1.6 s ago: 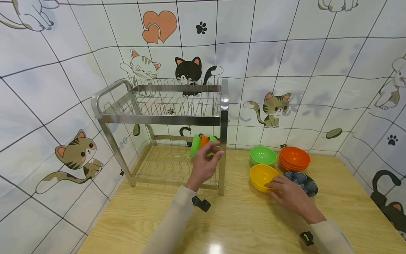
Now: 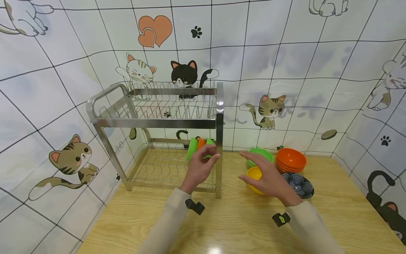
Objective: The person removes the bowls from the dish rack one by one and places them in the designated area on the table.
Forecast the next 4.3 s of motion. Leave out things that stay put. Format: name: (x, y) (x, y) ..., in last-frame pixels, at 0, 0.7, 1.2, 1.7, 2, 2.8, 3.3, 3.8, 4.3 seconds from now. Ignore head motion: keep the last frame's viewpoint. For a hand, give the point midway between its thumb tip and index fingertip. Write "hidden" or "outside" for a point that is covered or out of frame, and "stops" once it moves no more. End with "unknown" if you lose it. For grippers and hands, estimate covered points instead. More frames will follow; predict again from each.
left hand: (222, 152) (215, 148) (200, 138) (192, 135) (191, 136) (193, 148) (193, 150) (191, 149) (189, 147)
right hand: (243, 166) (229, 152) (223, 144) stops

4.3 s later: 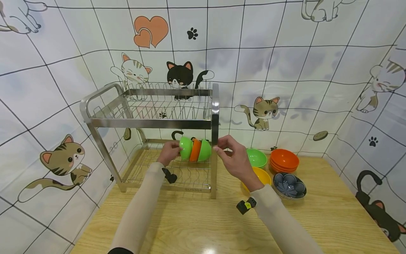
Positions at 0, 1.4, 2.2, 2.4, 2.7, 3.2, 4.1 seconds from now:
green plastic bowl: (185, 147) (185, 139) (185, 139) (185, 142) (185, 146) (187, 154) (203, 178)
left hand: (184, 148) (183, 141) (184, 145) (184, 149) (183, 155) (185, 166) (197, 192)
right hand: (217, 146) (217, 147) (217, 148) (217, 148) (218, 148) (219, 150) (224, 179)

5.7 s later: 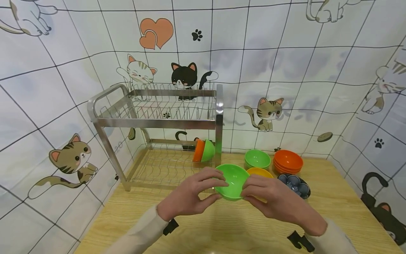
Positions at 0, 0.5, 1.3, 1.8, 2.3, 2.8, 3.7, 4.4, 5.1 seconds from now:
green plastic bowl: (232, 181) (243, 171) (252, 154) (257, 148) (259, 150) (258, 153) stops
left hand: (226, 193) (218, 164) (221, 147) (223, 149) stops
right hand: (245, 202) (256, 191) (262, 168) (264, 161) (264, 161) (262, 164) (261, 167) (257, 166) (252, 159)

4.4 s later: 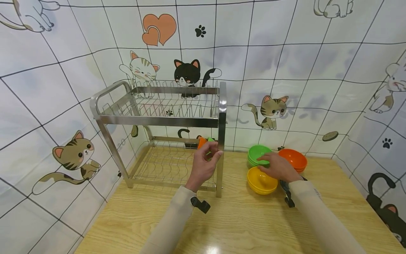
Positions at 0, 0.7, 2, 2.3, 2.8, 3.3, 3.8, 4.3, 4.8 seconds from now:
left hand: (224, 149) (225, 149) (215, 143) (207, 139) (201, 136) (202, 137) (204, 144) (204, 147) (202, 147)
right hand: (260, 165) (255, 158) (229, 146) (225, 142) stops

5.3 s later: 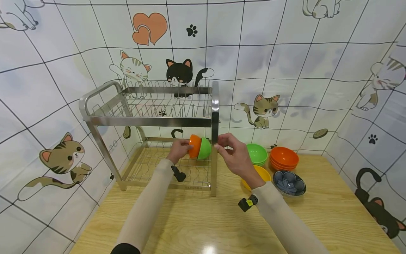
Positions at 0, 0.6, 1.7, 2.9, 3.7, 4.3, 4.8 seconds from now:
orange plastic bowl: (195, 146) (193, 144) (186, 141) (186, 146) (191, 166) (212, 179) (222, 183)
left hand: (195, 145) (193, 143) (186, 141) (186, 156) (187, 178) (205, 194) (212, 196)
right hand: (217, 143) (218, 144) (217, 145) (218, 146) (223, 154) (229, 188) (236, 201)

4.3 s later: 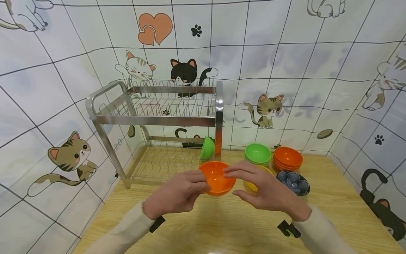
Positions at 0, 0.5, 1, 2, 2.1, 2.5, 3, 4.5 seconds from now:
orange plastic bowl: (216, 178) (226, 182) (231, 181) (256, 157) (258, 156) (269, 150) (279, 147) (287, 154)
left hand: (208, 193) (216, 195) (224, 194) (212, 147) (213, 146) (218, 146) (220, 149) (220, 150)
right hand: (232, 187) (240, 200) (245, 200) (265, 174) (266, 171) (276, 162) (284, 157) (291, 165)

